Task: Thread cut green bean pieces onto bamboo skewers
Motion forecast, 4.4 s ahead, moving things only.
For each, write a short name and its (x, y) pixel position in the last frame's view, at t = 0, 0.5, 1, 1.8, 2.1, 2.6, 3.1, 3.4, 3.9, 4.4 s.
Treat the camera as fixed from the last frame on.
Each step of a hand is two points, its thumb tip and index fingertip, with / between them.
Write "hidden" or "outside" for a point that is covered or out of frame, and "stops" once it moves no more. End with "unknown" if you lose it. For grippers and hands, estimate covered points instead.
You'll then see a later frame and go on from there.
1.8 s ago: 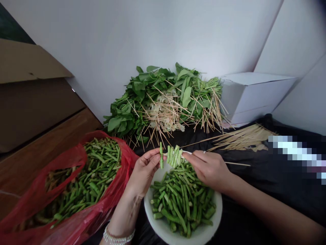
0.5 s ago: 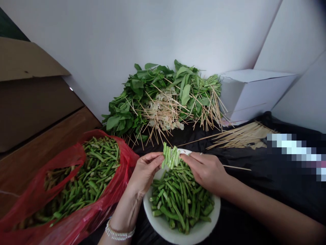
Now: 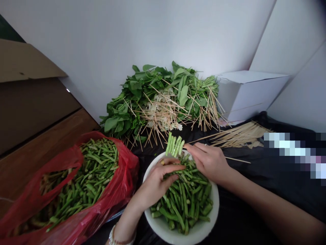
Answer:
bamboo skewer with green beans: (180, 148) (180, 147) (177, 150) (185, 138) (185, 140) (183, 140) (175, 156) (175, 156) (174, 157) (173, 159)
green bean piece: (169, 144) (169, 142) (167, 146) (175, 134) (174, 136) (173, 137) (163, 153) (164, 153) (163, 154) (163, 156)
green bean piece: hidden hidden hidden hidden hidden (166, 155) (158, 150) (159, 150) (158, 152) (161, 157)
left hand: (179, 176)/(187, 170) (179, 179)/(184, 179) (161, 157)/(161, 154) (172, 180)/(177, 185) (177, 195)/(190, 193) (167, 160)/(168, 156) (159, 156)/(157, 150) (160, 156)/(158, 150) (159, 155)/(157, 152) (162, 158)/(161, 155)
right hand: (194, 151)/(185, 147) (194, 151)/(185, 146) (193, 154)/(182, 150) (196, 143)/(188, 139) (195, 144)/(188, 140) (194, 146)/(188, 141) (190, 159)/(179, 154) (189, 159)/(179, 154) (188, 160)/(179, 155) (188, 161)/(178, 158)

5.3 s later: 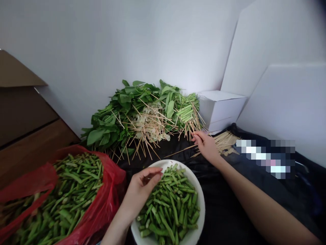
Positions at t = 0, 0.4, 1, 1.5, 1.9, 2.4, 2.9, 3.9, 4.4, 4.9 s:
bamboo skewer with green beans: (188, 118) (198, 110) (195, 99) (197, 101) (197, 101) (197, 101) (197, 101) hidden hidden hidden
bamboo skewer: hidden hidden hidden hidden hidden (213, 148) (208, 151) (201, 182) (201, 181) (199, 190)
left hand: (162, 176)/(163, 170) (165, 180)/(169, 178) (164, 180)/(167, 178) (159, 180)/(162, 176) (166, 180)/(170, 179) (154, 198)/(157, 192) (168, 201)/(178, 201) (159, 178)/(161, 172) (159, 179)/(161, 173) (159, 180)/(161, 177)
right hand: (194, 135)/(191, 135) (207, 127)/(203, 128) (195, 105)/(198, 104) (203, 127)/(200, 128) (210, 146)/(206, 147) (214, 151)/(207, 152) (204, 153)/(206, 154) (211, 185)/(193, 176) (208, 185)/(192, 176) (209, 194)/(191, 187)

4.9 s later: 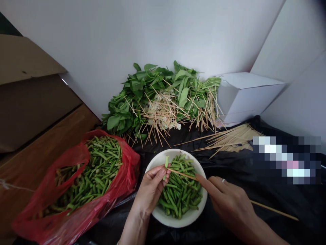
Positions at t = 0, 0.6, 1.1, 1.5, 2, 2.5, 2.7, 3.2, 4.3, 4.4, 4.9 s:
bamboo skewer: (204, 182) (196, 178) (202, 176) (207, 176) (204, 181) (204, 181) (203, 180) (193, 160) (192, 158) (193, 158) (196, 156)
green bean piece: (166, 167) (178, 170) (186, 168) (191, 168) (190, 174) (189, 174) (187, 172) (178, 158) (179, 155) (179, 155) (183, 153)
green bean piece: hidden hidden hidden (173, 171) (163, 165) (164, 166) (164, 164) (158, 158) (177, 155) (177, 155) (181, 152)
left hand: (168, 169)/(170, 165) (175, 173)/(179, 171) (168, 185)/(172, 185) (170, 174)/(174, 172) (163, 166)/(165, 161) (166, 168)/(167, 163) (165, 167)/(166, 163) (159, 161)/(158, 159) (176, 185)/(183, 182) (175, 184)/(179, 182) (168, 168)/(170, 166)
right hand: (212, 186)/(197, 178) (198, 179)/(187, 173) (205, 179)/(194, 171) (208, 180)/(198, 172) (209, 187)/(197, 178) (209, 187)/(196, 178) (205, 183)/(195, 175) (186, 160)/(180, 160) (186, 159)/(180, 158) (186, 159)/(181, 158) (188, 156)/(183, 154)

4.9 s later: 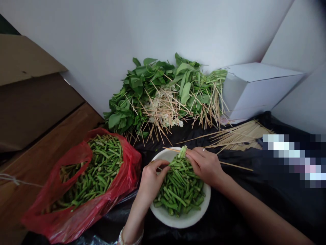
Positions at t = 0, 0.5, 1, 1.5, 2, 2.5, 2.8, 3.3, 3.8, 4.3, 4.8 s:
bamboo skewer: (197, 156) (195, 158) (194, 159) (195, 160) (195, 161) (192, 162) (201, 153) (201, 156) (202, 154) stops
green bean piece: (184, 152) (181, 155) (180, 157) (180, 158) (180, 158) (177, 160) (187, 146) (186, 151) (187, 148) stops
green bean piece: (181, 152) (179, 155) (177, 157) (178, 158) (177, 158) (175, 160) (184, 145) (184, 150) (185, 147) stops
green bean piece: (170, 165) (159, 153) (158, 152) (159, 151) (160, 152) (171, 157) (182, 145) (182, 149) (183, 146) stops
left hand: (169, 167)/(171, 166) (160, 156)/(160, 152) (158, 156)/(158, 152) (160, 157)/(158, 153) (162, 157)/(161, 155) (174, 166)/(173, 160) (194, 189)/(200, 178) (161, 169)/(168, 169) (186, 184)/(194, 187) (187, 172)/(190, 171) (177, 175)/(187, 169)
right hand: (189, 156)/(184, 153) (193, 158)/(183, 154) (191, 160)/(182, 156) (191, 161)/(182, 157) (190, 162)/(182, 157) (186, 164)/(179, 158) (193, 151)/(188, 147) (190, 154)/(188, 152) (191, 151)/(189, 150) stops

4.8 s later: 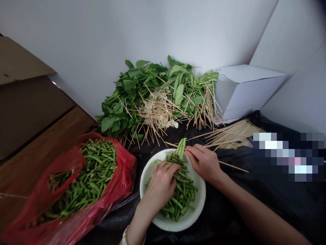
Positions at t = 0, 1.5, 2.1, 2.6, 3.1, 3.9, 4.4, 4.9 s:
bamboo skewer: (197, 153) (190, 159) (191, 160) (192, 160) (192, 160) (191, 161) (193, 157) (193, 157)
green bean piece: (183, 148) (179, 158) (178, 159) (178, 158) (177, 158) (178, 161) (181, 153) (181, 153)
green bean piece: (181, 147) (176, 158) (175, 159) (176, 158) (175, 158) (175, 161) (178, 153) (178, 153)
green bean piece: (178, 146) (173, 158) (172, 159) (173, 158) (172, 158) (173, 161) (176, 153) (175, 153)
green bean piece: hidden (153, 157) (154, 157) (155, 156) (155, 156) (159, 159) (173, 153) (173, 153)
left hand: (173, 178)/(182, 171) (155, 158)/(153, 148) (156, 161)/(155, 155) (156, 160)/(156, 154) (156, 160)/(155, 155) (161, 163)/(158, 160) (168, 165)/(169, 160) (167, 170)/(171, 166)
right hand: (188, 152)/(184, 149) (185, 162)/(180, 158) (185, 162)/(179, 158) (186, 161)/(180, 157) (185, 161)/(180, 157) (189, 163)/(181, 161) (188, 158)/(182, 155) (189, 158)/(182, 154)

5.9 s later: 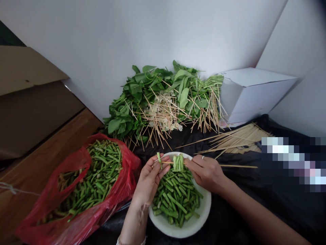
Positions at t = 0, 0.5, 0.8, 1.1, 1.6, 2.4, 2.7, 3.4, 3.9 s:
green bean piece: (182, 163) (182, 163) (182, 163) (182, 163) (183, 164) (188, 154) (187, 155) (184, 160) (183, 160)
green bean piece: (179, 163) (179, 163) (179, 163) (180, 163) (180, 164) (185, 154) (185, 154) (181, 160) (181, 160)
green bean piece: (177, 163) (177, 163) (177, 163) (178, 163) (178, 164) (182, 153) (183, 154) (179, 160) (178, 160)
green bean piece: (175, 163) (175, 163) (175, 162) (175, 162) (175, 163) (180, 152) (180, 152) (176, 159) (176, 160)
green bean piece: (159, 160) (161, 159) (161, 159) (162, 159) (163, 160) (178, 151) (177, 152) (173, 159) (173, 160)
left hand: (162, 162)/(163, 155) (163, 162)/(163, 156) (163, 163)/(160, 160) (165, 164)/(163, 161) (166, 165)/(164, 162) (181, 169)/(187, 167) (178, 172)/(182, 170) (160, 160)/(158, 158) (161, 160)/(161, 159)
right hand: (192, 165)/(184, 162) (191, 165)/(185, 163) (192, 165)/(185, 162) (194, 165)/(185, 163) (192, 167)/(185, 165) (194, 158)/(188, 156) (194, 160)/(188, 156) (193, 164)/(185, 160) (192, 163)/(185, 161)

